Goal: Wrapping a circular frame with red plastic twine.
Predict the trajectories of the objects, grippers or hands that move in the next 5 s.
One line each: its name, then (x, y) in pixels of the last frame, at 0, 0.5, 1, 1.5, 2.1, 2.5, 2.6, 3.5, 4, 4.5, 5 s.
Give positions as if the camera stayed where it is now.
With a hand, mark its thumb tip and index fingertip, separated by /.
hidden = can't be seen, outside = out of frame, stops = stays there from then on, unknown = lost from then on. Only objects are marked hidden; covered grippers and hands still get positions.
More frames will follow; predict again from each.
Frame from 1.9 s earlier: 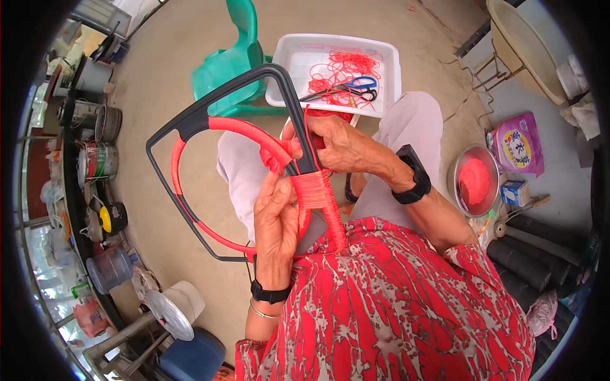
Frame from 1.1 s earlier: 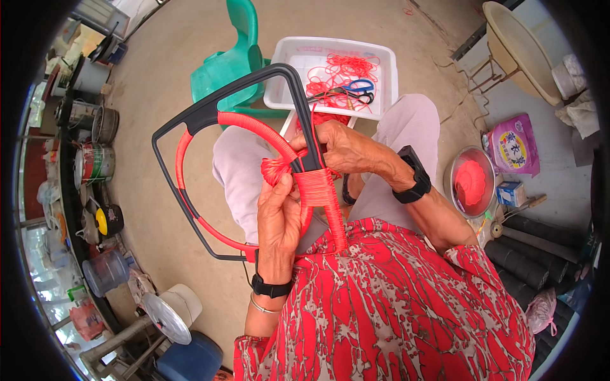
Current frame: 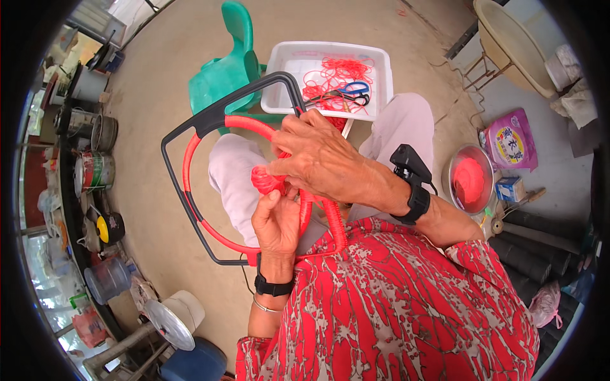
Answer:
black frame with red-wrapped ring: (252, 173) (250, 171) (248, 173) (243, 173) (254, 172) (250, 173) (253, 171) (259, 166) (265, 167) stops
bundle of red plastic twine: (276, 174) (290, 165) (283, 169) (267, 179) (358, 171) (370, 165) (376, 161) (393, 130) (495, 156) (426, 165) (380, 173)
left hand: (271, 188)/(275, 167) (265, 180)/(279, 162) (263, 182)/(278, 165) (267, 178)/(284, 168) (288, 177)/(297, 162) (300, 168)/(303, 153) (302, 168)/(306, 155) (310, 160)/(317, 148) (306, 163)/(312, 152) (308, 167)/(313, 155) (313, 155)/(325, 156)
right hand: (293, 175)/(281, 168) (355, 181)/(352, 177) (317, 160)/(308, 158) (304, 175)/(285, 161) (360, 181)/(360, 161) (372, 181)/(366, 151) (390, 158)/(372, 138) (424, 112)/(406, 100) (528, 138)/(512, 138) (414, 154)/(406, 141) (361, 165)/(367, 173)

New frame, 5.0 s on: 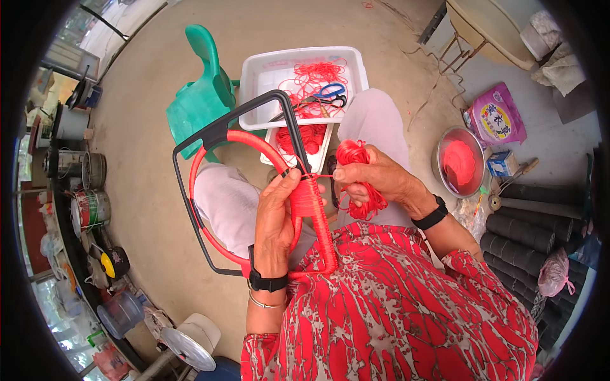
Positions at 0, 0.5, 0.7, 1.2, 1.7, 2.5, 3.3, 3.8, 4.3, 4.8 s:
bundle of red plastic twine: (358, 178) (358, 196) (369, 193) (349, 205) (311, 148) (301, 154) (330, 136) (346, 182) (334, 182) (330, 181)
left hand: (289, 170)/(303, 169) (302, 182)/(319, 177) (303, 181)/(319, 181) (308, 183)/(315, 177) (307, 177)/(315, 182) (301, 179)/(310, 183) (295, 180)/(308, 182) (293, 180)/(306, 182) (299, 182)/(309, 181) (315, 181)/(296, 166)
right hand: (338, 173)/(345, 179) (347, 180)/(361, 192) (359, 178)/(375, 189) (330, 199)/(351, 207) (310, 157)/(322, 151) (302, 161)/(305, 153) (302, 127)/(303, 130) (322, 181)/(326, 188) (308, 182)/(320, 192) (307, 201)/(318, 202)

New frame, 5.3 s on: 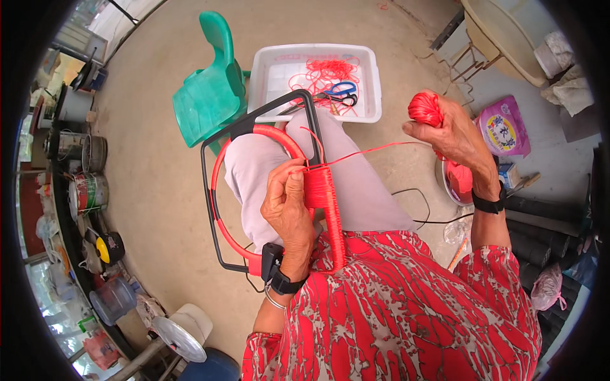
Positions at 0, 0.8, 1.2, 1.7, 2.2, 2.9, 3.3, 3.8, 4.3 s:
black frame with red-wrapped ring: (270, 184) (280, 185) (277, 184) (276, 183) (274, 190) (277, 199) (275, 186) (280, 183) (277, 192)
bundle of red plastic twine: (437, 131) (303, 169) (304, 168) (299, 171) (325, 179) (432, 147) (448, 179) (378, 181) (396, 188)
left hand: (298, 172)/(303, 169) (283, 192)/(290, 186) (300, 183)/(305, 181) (298, 182)/(303, 181) (310, 189)/(316, 184) (311, 163)/(320, 166) (308, 165)/(319, 164) (315, 166)/(330, 168) (328, 165)/(339, 169)
right hand: (407, 136)/(416, 129) (305, 186)/(304, 176) (321, 173)/(313, 157) (347, 168)/(339, 136) (329, 189)/(311, 174) (465, 99)/(435, 106) (435, 170)/(437, 162) (357, 178)/(362, 182) (381, 173)/(395, 184)

